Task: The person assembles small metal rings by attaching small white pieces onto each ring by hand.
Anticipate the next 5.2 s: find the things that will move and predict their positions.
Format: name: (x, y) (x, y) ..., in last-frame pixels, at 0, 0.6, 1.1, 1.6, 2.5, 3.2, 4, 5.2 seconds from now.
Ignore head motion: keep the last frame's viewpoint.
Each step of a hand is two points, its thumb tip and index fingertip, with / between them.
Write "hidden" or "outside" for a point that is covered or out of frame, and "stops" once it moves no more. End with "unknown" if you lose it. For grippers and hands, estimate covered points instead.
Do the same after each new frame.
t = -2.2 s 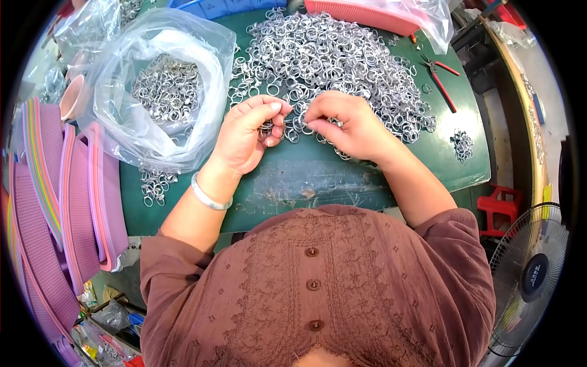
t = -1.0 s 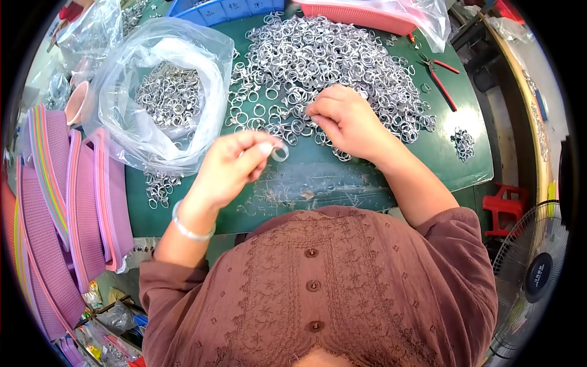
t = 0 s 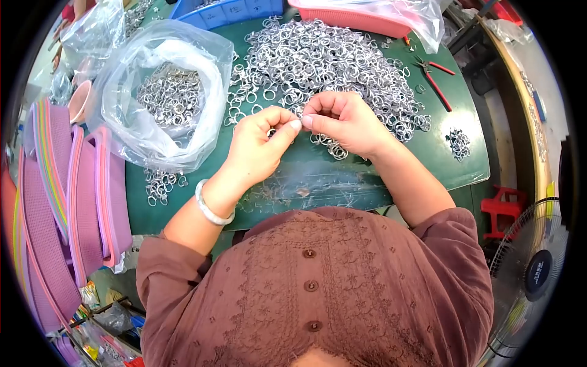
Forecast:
bunch of silver rings: hidden hidden (268, 136) (263, 124) hidden (267, 128) (267, 141) (259, 130)
silver metal ring: (301, 120) (304, 113) (284, 108) hidden hidden hidden hidden hidden
silver metal ring: hidden hidden hidden hidden (303, 110) (278, 104) hidden hidden
silver metal ring: hidden hidden hidden hidden hidden hidden (288, 116) (270, 111)
left hand: (297, 124)/(298, 123) (293, 111)/(299, 116) (273, 106)/(292, 110) (258, 103)/(276, 102) (295, 116)/(300, 113) (270, 105)/(283, 101) (280, 110)/(287, 120) (264, 104)/(265, 110)
right hand: (306, 120)/(305, 120) (307, 123)/(301, 105) (313, 109)/(310, 98) (313, 120)/(314, 118) (311, 104)/(306, 103) (314, 112)/(309, 108) (310, 128)/(300, 123) (308, 111)/(305, 107)

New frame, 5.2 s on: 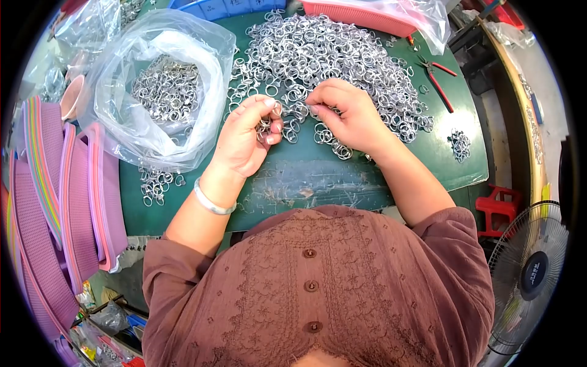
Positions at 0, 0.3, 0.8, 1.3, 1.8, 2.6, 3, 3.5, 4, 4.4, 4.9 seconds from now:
bunch of silver rings: (264, 128) (263, 124) (265, 124) (279, 140) (279, 139) (279, 137) (268, 120) (262, 123) (267, 127) (271, 130) (276, 135)
silver metal ring: hidden hidden hidden (302, 115) (307, 109) (294, 108) (269, 100) hidden hidden hidden hidden
left hand: (270, 101)/(270, 107) (264, 100)/(265, 104) (265, 100)/(277, 99) (293, 112)/(297, 112) (302, 118)/(303, 114) (290, 110)/(299, 104) (260, 104)/(280, 89) (256, 95)/(272, 99) (295, 114)/(297, 116) (288, 109)/(291, 113) (286, 104)/(295, 107)
right hand: (315, 109)/(312, 105) (308, 119)/(309, 114) (313, 101)/(315, 103) (309, 105)/(307, 111) (311, 105)/(310, 114) (317, 93)/(321, 98) (312, 110)/(310, 106) (312, 109)/(313, 106) (306, 118)/(304, 112) (306, 120)/(308, 110) (315, 115)/(314, 105)

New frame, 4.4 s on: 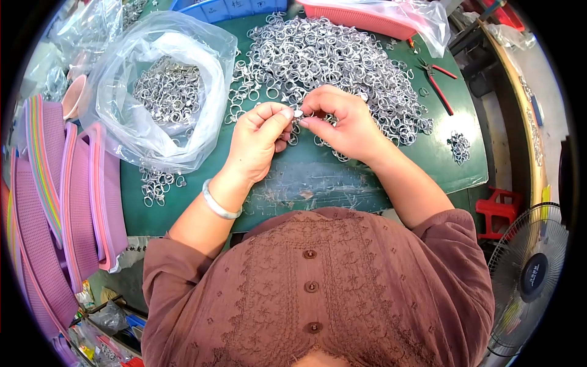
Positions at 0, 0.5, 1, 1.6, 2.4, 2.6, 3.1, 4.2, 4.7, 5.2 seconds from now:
silver metal ring: hidden hidden hidden (314, 111) (304, 111) (299, 110) (279, 103) hidden hidden hidden
left hand: (288, 111)/(291, 115) (286, 107)/(295, 109) (284, 104)/(299, 114) (280, 103)/(297, 113) (296, 114)/(297, 108) (288, 109)/(296, 106) (271, 102)/(287, 100) (278, 107)/(283, 108) (298, 126)/(295, 116) (292, 121)/(293, 116)
right hand: (306, 123)/(308, 112) (315, 117)/(314, 107) (314, 118)/(313, 112) (321, 108)/(313, 101) (312, 112)/(305, 105) (316, 105)/(306, 99) (316, 102)/(309, 97) (308, 123)/(306, 116) (311, 130)/(309, 121) (314, 133)/(309, 121)

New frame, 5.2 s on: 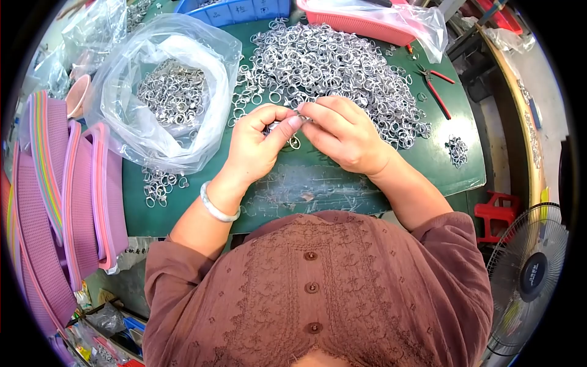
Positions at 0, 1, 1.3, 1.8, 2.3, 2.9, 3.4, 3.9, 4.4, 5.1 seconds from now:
bunch of silver rings: (271, 128) (162, 95) hidden hidden hidden hidden hidden hidden hidden hidden
silver metal ring: hidden hidden hidden (307, 110) (296, 109) (267, 114) hidden hidden hidden (265, 127)
silver metal ring: hidden hidden hidden hidden hidden hidden (307, 108) (303, 112) (293, 112) (269, 119)
left hand: (295, 124)/(295, 119) (150, 72)/(157, 67) (183, 82)/(179, 73) (294, 117)/(299, 115) (288, 109)/(299, 105) (266, 115)/(276, 100) (278, 116)/(285, 111) (297, 116)/(298, 114) (288, 113)/(297, 108) (262, 111)/(276, 103)
right hand: (316, 136)/(311, 124) (308, 129)/(300, 124) (309, 120)/(303, 116) (314, 113)/(308, 109) (322, 116)/(318, 93) (313, 124)/(313, 119) (312, 98)/(308, 102) (309, 107)/(308, 116) (319, 94)/(311, 99) (309, 121)/(310, 117)

